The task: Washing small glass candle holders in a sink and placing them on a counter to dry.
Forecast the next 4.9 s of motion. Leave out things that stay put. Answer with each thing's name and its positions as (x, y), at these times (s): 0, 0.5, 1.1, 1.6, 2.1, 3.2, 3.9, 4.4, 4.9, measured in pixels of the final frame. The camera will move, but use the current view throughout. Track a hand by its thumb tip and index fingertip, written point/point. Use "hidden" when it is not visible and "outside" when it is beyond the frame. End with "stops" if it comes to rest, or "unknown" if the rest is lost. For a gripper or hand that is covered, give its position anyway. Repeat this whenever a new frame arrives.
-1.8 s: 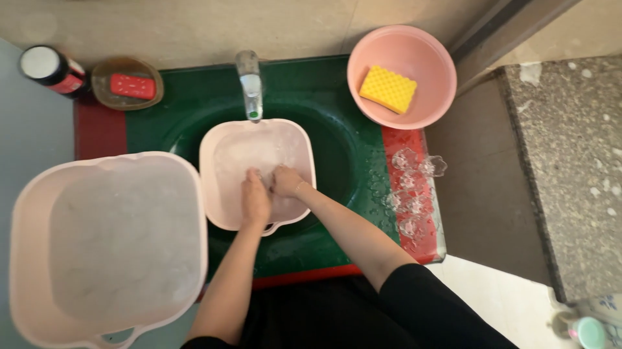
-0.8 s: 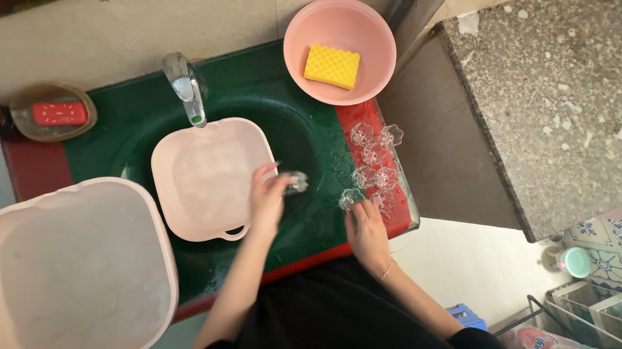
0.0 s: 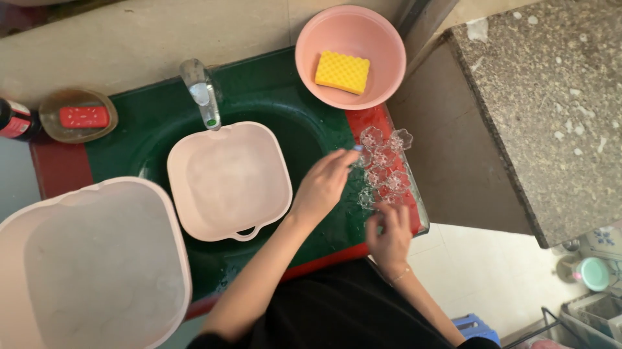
clear glass flower candle holder: hidden hidden hidden (88, 283) (93, 252) (214, 188) (223, 189) (206, 176) (304, 156)
clear glass flower candle holder: hidden hidden (142, 257) (222, 194) (237, 186) (257, 160) (266, 160) (241, 160) (379, 147)
left hand: (348, 174)/(360, 154) (167, 281)/(117, 264) (142, 272)/(105, 258) (98, 288)/(67, 275) (57, 243)/(85, 235) (226, 194)/(204, 174) (229, 181)/(220, 189) (219, 173)/(190, 171) (320, 156)/(301, 143)
right hand: (375, 215)/(377, 205) (184, 262)/(174, 255) (152, 260)/(152, 255) (209, 183)/(213, 189) (226, 186)/(239, 185) (259, 170)/(251, 159) (257, 174)/(261, 153) (238, 174)/(241, 148) (370, 150)/(381, 132)

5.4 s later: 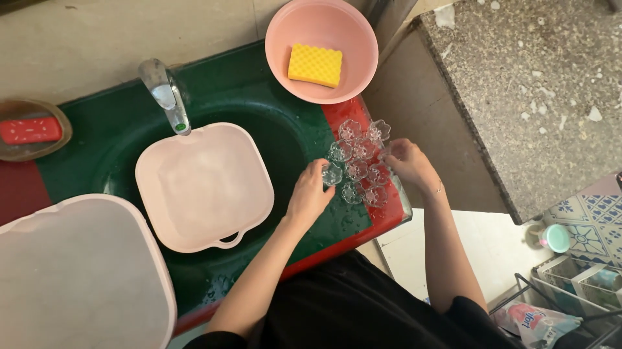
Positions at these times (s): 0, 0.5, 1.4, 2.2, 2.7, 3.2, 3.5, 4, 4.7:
clear glass flower candle holder: hidden hidden hidden (79, 330) (47, 323) (215, 189) (210, 190) (199, 183) (330, 210)
clear glass flower candle holder: hidden hidden (118, 283) (189, 193) (223, 169) (219, 173) (241, 167) (231, 159) (354, 215)
left hand: (333, 187)/(325, 161) (196, 247)/(163, 222) (79, 323)/(7, 318) (78, 332)/(49, 322) (53, 322)/(14, 310) (201, 185)/(216, 189) (216, 202)/(202, 186) (212, 184)/(176, 164) (331, 218)/(330, 193)
right hand: (387, 158)/(393, 148) (380, 141)/(391, 132) (125, 300)/(96, 285) (166, 180)/(164, 157) (217, 185)/(212, 166) (212, 175)/(214, 164) (244, 183)/(228, 166) (227, 173)/(225, 144) (350, 222)/(355, 197)

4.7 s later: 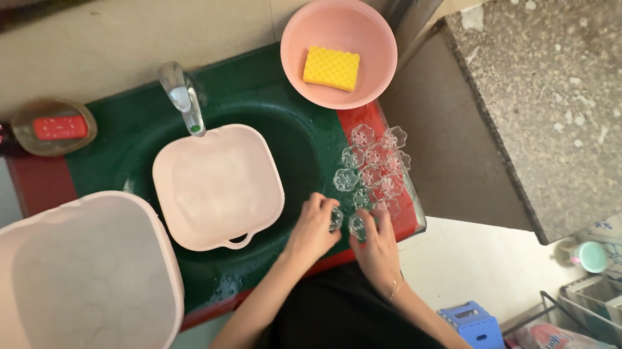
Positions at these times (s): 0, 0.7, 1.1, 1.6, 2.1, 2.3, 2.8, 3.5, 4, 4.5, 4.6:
clear glass flower candle holder: (334, 219) (326, 192) stops
clear glass flower candle holder: (359, 227) (353, 208) stops
pair of clear glass candle holders: hidden hidden (60, 320) (41, 325) (28, 309) (23, 296) (138, 220) hidden hidden hidden hidden
clear glass flower candle holder: hidden hidden hidden hidden hidden (81, 303) (209, 181) (236, 170) hidden hidden hidden
clear glass flower candle holder: hidden hidden hidden hidden hidden hidden (71, 333) (71, 333) (71, 333) (70, 307) (73, 304)
left hand: (334, 229)/(334, 203) (115, 270)/(65, 266) (111, 309)/(78, 301) (67, 319)/(33, 315) outside/(21, 310) outside/(26, 291) (137, 229)/(121, 206) (234, 200)/(204, 179) (91, 323)/(35, 318) (90, 313)/(72, 285) (106, 310)/(73, 285)
right hand: (353, 235)/(361, 210) (281, 228)/(278, 211) (154, 306)/(135, 282) (160, 305)/(133, 290) (125, 304)/(106, 306) (105, 311)/(91, 309) (200, 172)/(206, 170) (235, 182)/(239, 159) (205, 177)/(204, 163) (97, 282)/(97, 275) (103, 275)/(103, 271)

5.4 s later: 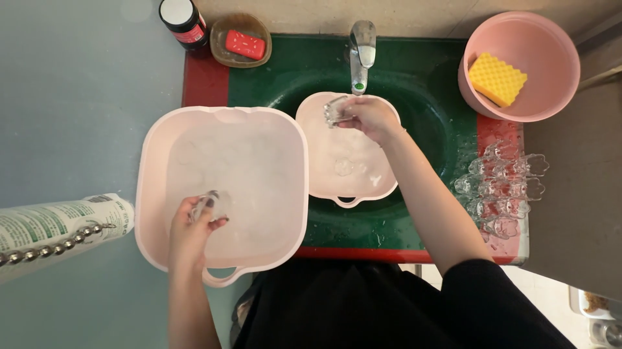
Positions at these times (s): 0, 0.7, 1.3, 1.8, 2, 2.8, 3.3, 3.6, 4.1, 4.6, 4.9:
clear glass flower candle holder: (211, 207) (371, 135) (325, 126) hidden hidden hidden hidden hidden hidden hidden hidden
clear glass flower candle holder: (338, 111) (373, 127) hidden hidden hidden hidden hidden hidden hidden hidden hidden
clear glass flower candle holder: hidden hidden hidden hidden hidden hidden (248, 158) (282, 157) (355, 164) hidden hidden
clear glass flower candle holder: hidden hidden hidden hidden hidden hidden hidden (228, 175) (231, 182) (238, 162) (323, 151)
left hand: (211, 208)/(212, 201) (359, 136)/(360, 124) (356, 155)/(340, 134) (238, 180)/(215, 161) (238, 175)/(215, 152) (239, 175)/(229, 169) (245, 172)/(228, 165) (239, 179)/(224, 168) (249, 182)/(235, 180) (259, 158)/(236, 161) (330, 169)/(318, 127)
right hand: (346, 108)/(342, 107) (363, 140)/(362, 126) (333, 126)/(334, 113) (257, 165)/(238, 139) (250, 156)/(250, 139) (262, 158)/(258, 137) (247, 167)/(251, 140) (279, 161)/(269, 136) (360, 172)/(367, 157) (360, 171)/(370, 138) (326, 156)/(314, 136)

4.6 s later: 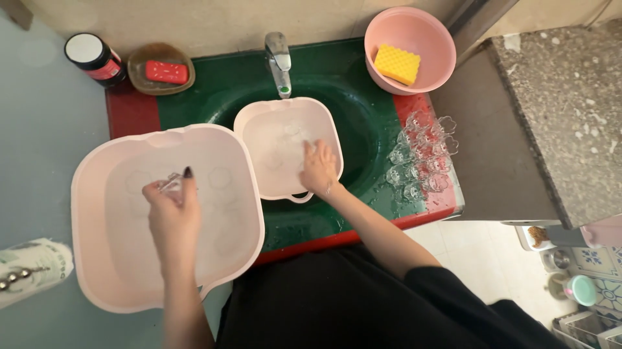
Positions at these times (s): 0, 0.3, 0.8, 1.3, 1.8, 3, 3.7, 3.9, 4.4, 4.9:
clear glass flower candle holder: (173, 185) (253, 156) (297, 169) hidden hidden hidden hidden hidden hidden hidden
clear glass flower candle holder: hidden hidden hidden (208, 205) (200, 198) (321, 147) hidden hidden hidden hidden
clear glass flower candle holder: hidden hidden hidden hidden hidden hidden (217, 155) (217, 147) (211, 154) (306, 141)
left hand: (193, 176)/(171, 186) (265, 172)/(243, 135) (207, 216)/(180, 195) (217, 208)/(197, 202) (208, 204)/(191, 189) (227, 189)/(204, 169) (232, 163)/(205, 138) (232, 165)/(199, 135) (231, 192)/(222, 179) (219, 171)/(207, 157)
right hand: (304, 172)/(306, 140) (256, 160)/(242, 144) (287, 170)/(299, 168) (286, 172)/(286, 154) (265, 158)/(262, 151) (316, 155)/(321, 138) (235, 139)/(226, 135) (212, 148)/(204, 133) (207, 175)/(195, 140) (294, 148)/(306, 128)

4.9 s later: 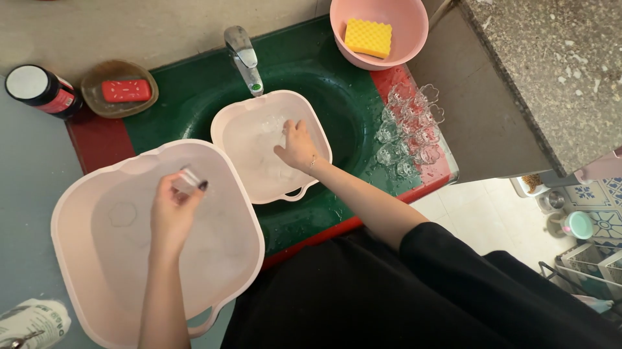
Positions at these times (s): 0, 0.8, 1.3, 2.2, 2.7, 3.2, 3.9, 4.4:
clear glass flower candle holder: (189, 180) (243, 130) (293, 151) hidden hidden hidden hidden hidden
clear glass flower candle holder: hidden hidden (199, 197) (239, 142) (233, 141) (233, 141) hidden hidden
clear glass flower candle holder: (122, 213) (122, 213) (122, 213) (122, 213) (164, 214) (170, 192) (269, 160) hidden
clear glass flower candle holder: hidden hidden hidden hidden hidden hidden (196, 194) (179, 158)
left hand: (203, 188)/(187, 175) (190, 182)/(192, 171) (206, 202)/(196, 187) (140, 206)/(101, 196) (152, 199)/(167, 206) (156, 185)/(180, 177) (208, 202)/(180, 181) (200, 165)/(166, 152)
right hand: (277, 148)/(285, 124) (229, 132)/(233, 113) (286, 160)/(294, 145) (245, 155)/(241, 131) (233, 154)/(226, 128) (180, 211)/(152, 183) (264, 176)/(268, 151) (201, 157)/(190, 138)

